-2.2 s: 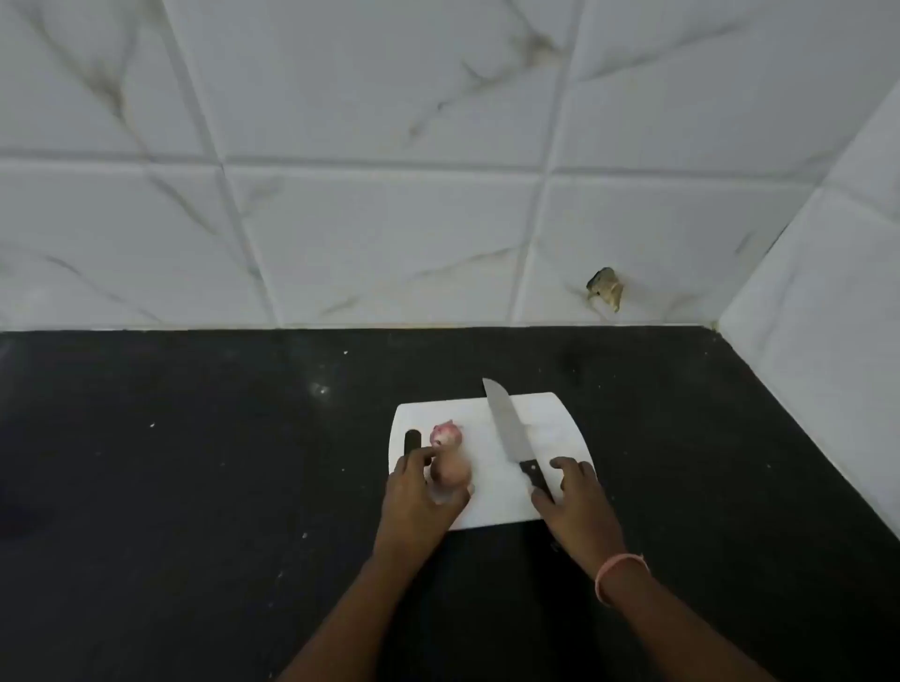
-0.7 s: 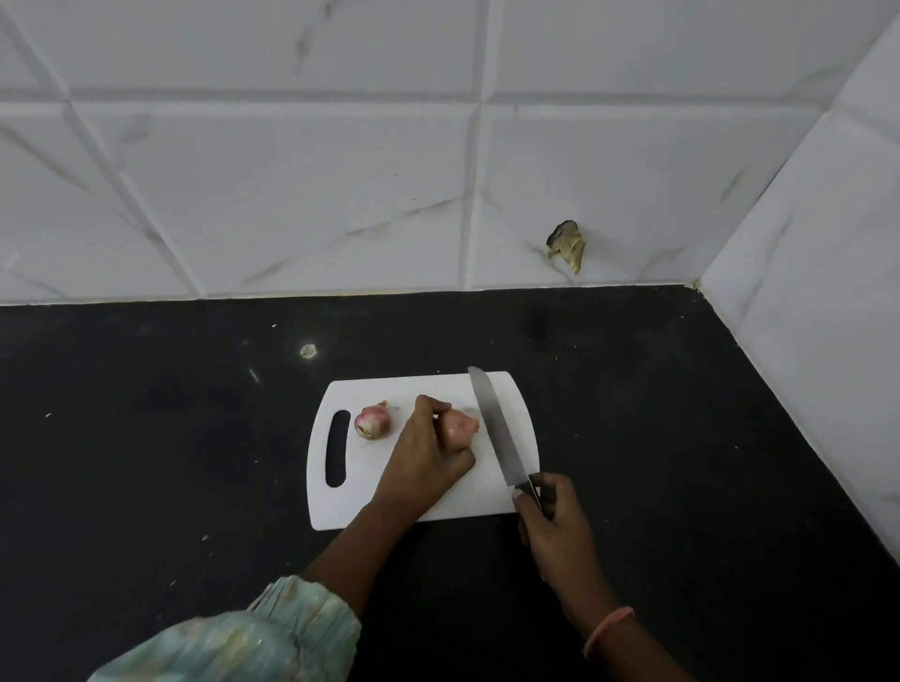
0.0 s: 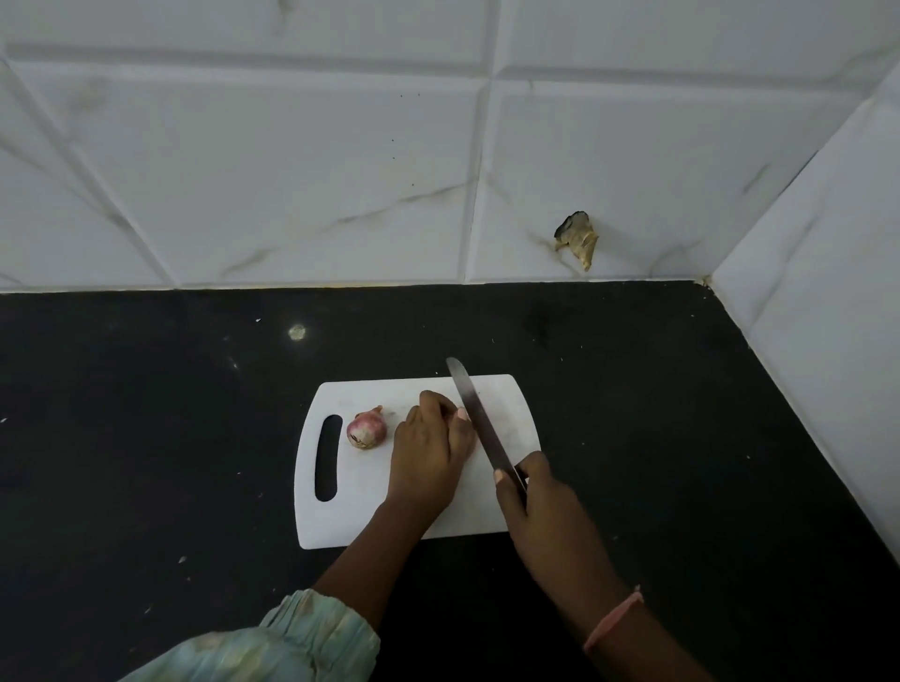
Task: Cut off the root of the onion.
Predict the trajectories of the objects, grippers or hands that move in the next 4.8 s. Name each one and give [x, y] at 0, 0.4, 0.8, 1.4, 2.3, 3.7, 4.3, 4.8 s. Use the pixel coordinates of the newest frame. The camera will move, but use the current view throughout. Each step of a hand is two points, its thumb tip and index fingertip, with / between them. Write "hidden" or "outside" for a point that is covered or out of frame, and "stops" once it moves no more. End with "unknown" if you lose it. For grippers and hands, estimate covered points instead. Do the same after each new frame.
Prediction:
kitchen knife with black handle: [489, 440] [487, 439] [480, 427] [474, 424] [480, 426] [482, 443] stops
right hand: [495, 470]/[505, 476] [494, 468]/[502, 499] [483, 454]/[490, 481] [478, 450]/[489, 469] [483, 444]/[490, 466] [487, 471]/[497, 491] [485, 465]/[498, 483] [479, 460]/[492, 475]

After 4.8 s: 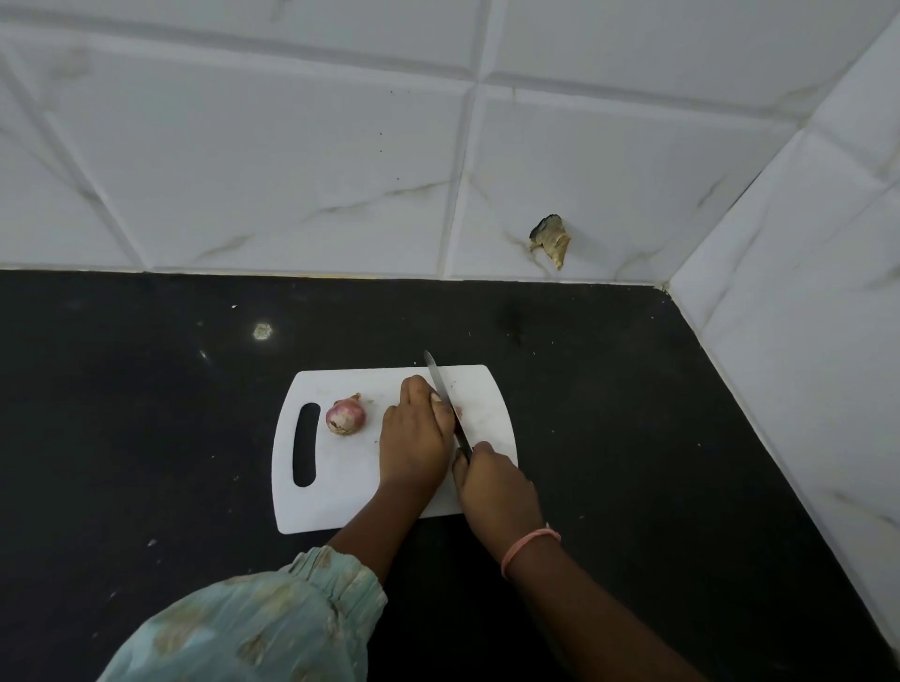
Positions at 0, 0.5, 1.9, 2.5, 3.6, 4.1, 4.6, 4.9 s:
kitchen knife with black handle: [457, 426] [454, 431] [475, 413] [471, 434] [464, 433] [465, 431] [463, 430] [460, 440]
larger red onion: hidden [435, 420] [413, 438] [414, 437] [425, 420] [434, 420] stops
left hand: [438, 394]/[436, 403] [455, 421]/[435, 402] [432, 460]/[411, 414] [431, 460]/[413, 414] [442, 437]/[426, 397] [445, 438]/[434, 400] [452, 441]/[439, 400] [452, 443]/[438, 403]
right hand: [457, 443]/[469, 459] [459, 444]/[472, 454] [480, 440]/[491, 463] [477, 461]/[487, 487] [466, 460]/[473, 487] [463, 445]/[471, 468] [466, 449]/[478, 463] [460, 459]/[472, 470]

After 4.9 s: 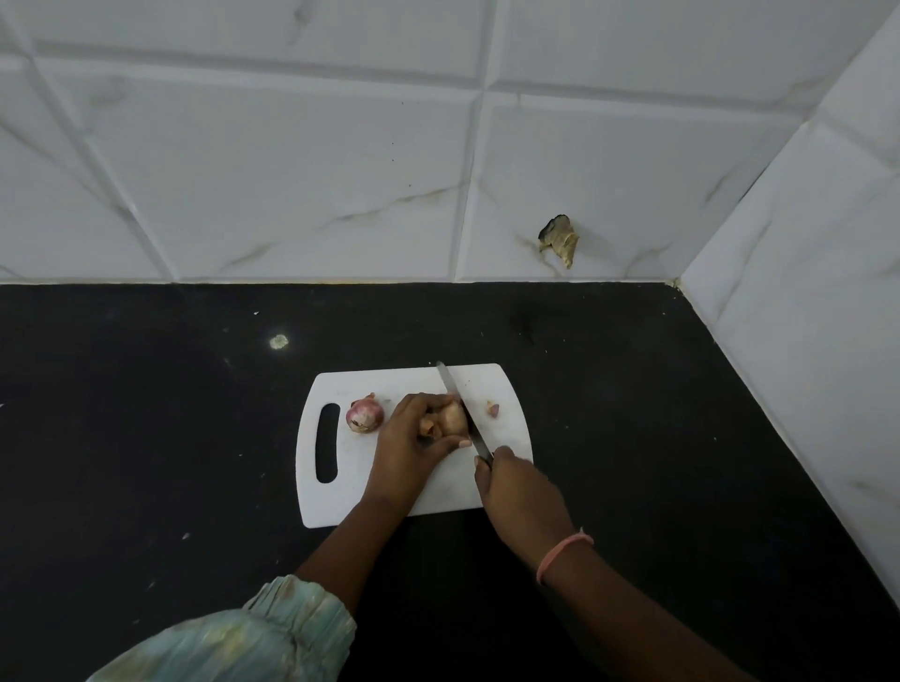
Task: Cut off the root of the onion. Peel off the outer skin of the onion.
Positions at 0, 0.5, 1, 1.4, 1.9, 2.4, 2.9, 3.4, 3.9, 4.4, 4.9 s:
kitchen knife with black handle: [475, 435] [480, 445] [513, 426] [567, 439] stops
left hand: [467, 440]/[453, 400] [463, 437]/[430, 402] [454, 433]/[438, 395] [464, 436]/[434, 394] [473, 438]/[463, 409] [479, 448]/[466, 409] [477, 449]/[464, 411] [472, 441]/[446, 404] [467, 436]/[451, 396] [471, 442]/[454, 402] [467, 437]/[443, 404]
right hand: [476, 454]/[487, 466] [484, 462]/[498, 474] [515, 446]/[526, 468] [567, 473]/[583, 451] [448, 422]/[459, 411] [486, 422]/[479, 414] [486, 425]/[475, 419] [501, 399]/[490, 404] [503, 408]/[509, 400] [470, 417]/[465, 419] [490, 400]/[474, 407]

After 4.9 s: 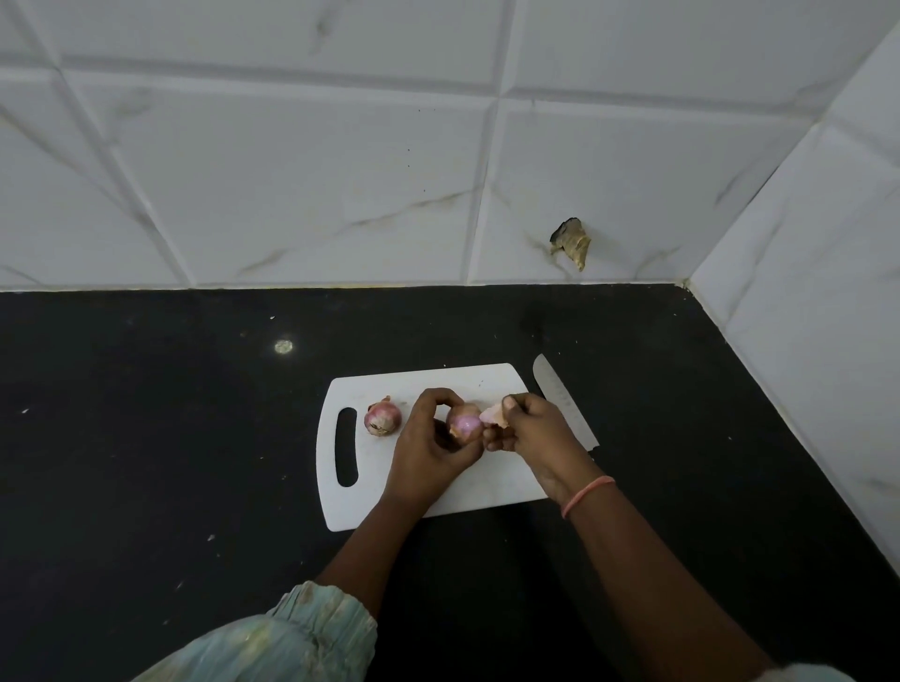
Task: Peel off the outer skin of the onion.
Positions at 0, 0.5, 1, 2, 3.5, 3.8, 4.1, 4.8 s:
larger red onion: [464, 422] [452, 423] [458, 414] [457, 413] [448, 421] [442, 407] [461, 414] [449, 409]
papery onion skin: [495, 413] [527, 413] [513, 414] [484, 415] [489, 411] [500, 414] [522, 396] [522, 396]
left hand: [486, 437]/[462, 404] [473, 417]/[449, 404] [450, 404]/[463, 397] [445, 408]/[458, 396] [434, 399]/[450, 405] [424, 380]/[464, 416] [444, 399]/[487, 413] [462, 389]/[468, 396]
right hand: [508, 400]/[492, 408] [522, 423]/[523, 396] [467, 414]/[472, 401] [485, 409]/[487, 413] [495, 410]/[496, 400] [514, 417]/[503, 407] [458, 417]/[464, 393] [467, 402]/[458, 385]

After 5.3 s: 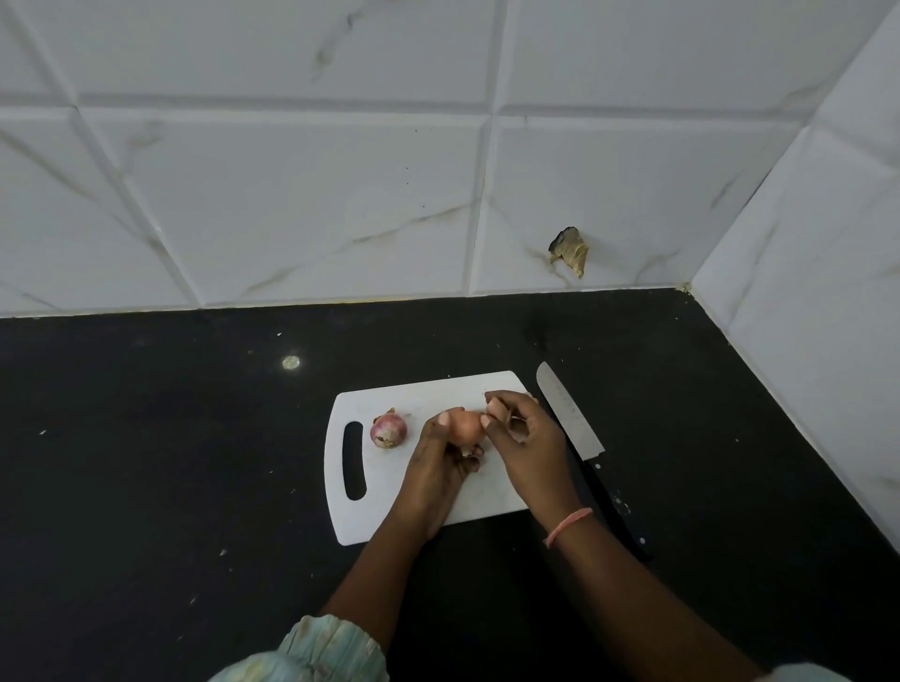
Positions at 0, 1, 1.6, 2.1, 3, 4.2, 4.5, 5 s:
larger red onion: [464, 427] [446, 427] [452, 432] stops
left hand: [449, 414]/[472, 427] [419, 409]/[469, 427] [432, 407]/[485, 431] [441, 421]/[476, 431] [436, 420]/[479, 422] [440, 419]/[478, 421] [433, 420]/[475, 416] [443, 416]/[473, 415]
right hand: [487, 416]/[486, 396] [522, 393]/[538, 364] [476, 424]/[472, 423] [492, 419]/[489, 393] [480, 431]/[480, 430] [474, 431]/[478, 430] [498, 424]/[490, 416] [474, 422]/[475, 417]

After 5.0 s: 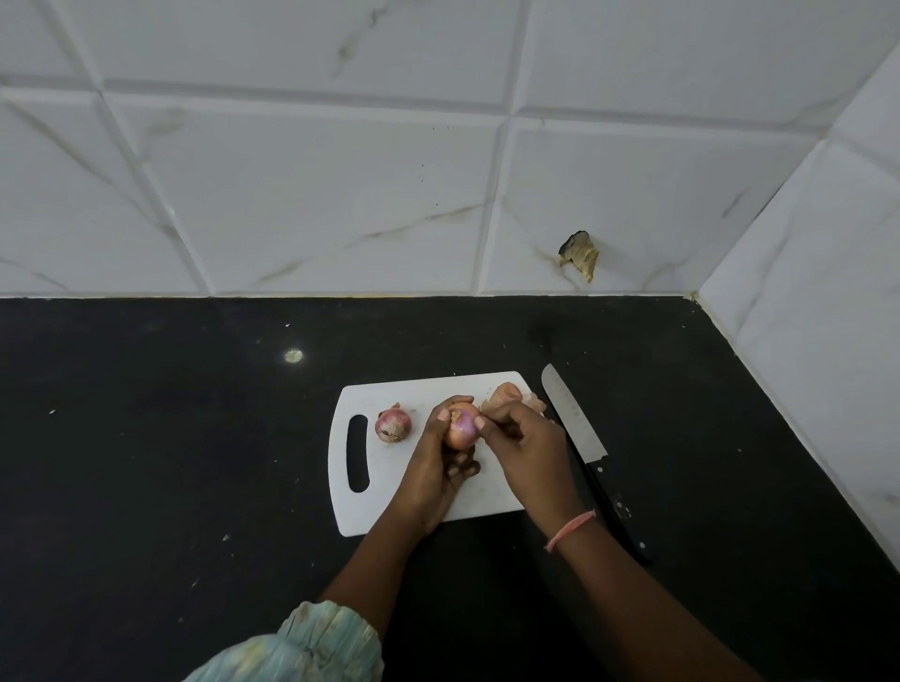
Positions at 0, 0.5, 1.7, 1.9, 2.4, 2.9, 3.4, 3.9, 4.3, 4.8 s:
left hand: [448, 412]/[478, 413] [448, 411]/[479, 410] [454, 415]/[485, 414] [453, 417]/[484, 415] [457, 408]/[495, 420] [489, 430]/[489, 406] [479, 429]/[488, 416] [470, 426]/[481, 413] stops
right hand: [480, 419]/[481, 415] [474, 415]/[482, 417] [479, 417]/[489, 422] [490, 420]/[488, 420] [486, 422]/[484, 422] [529, 421]/[526, 416] [486, 428]/[484, 415] stops

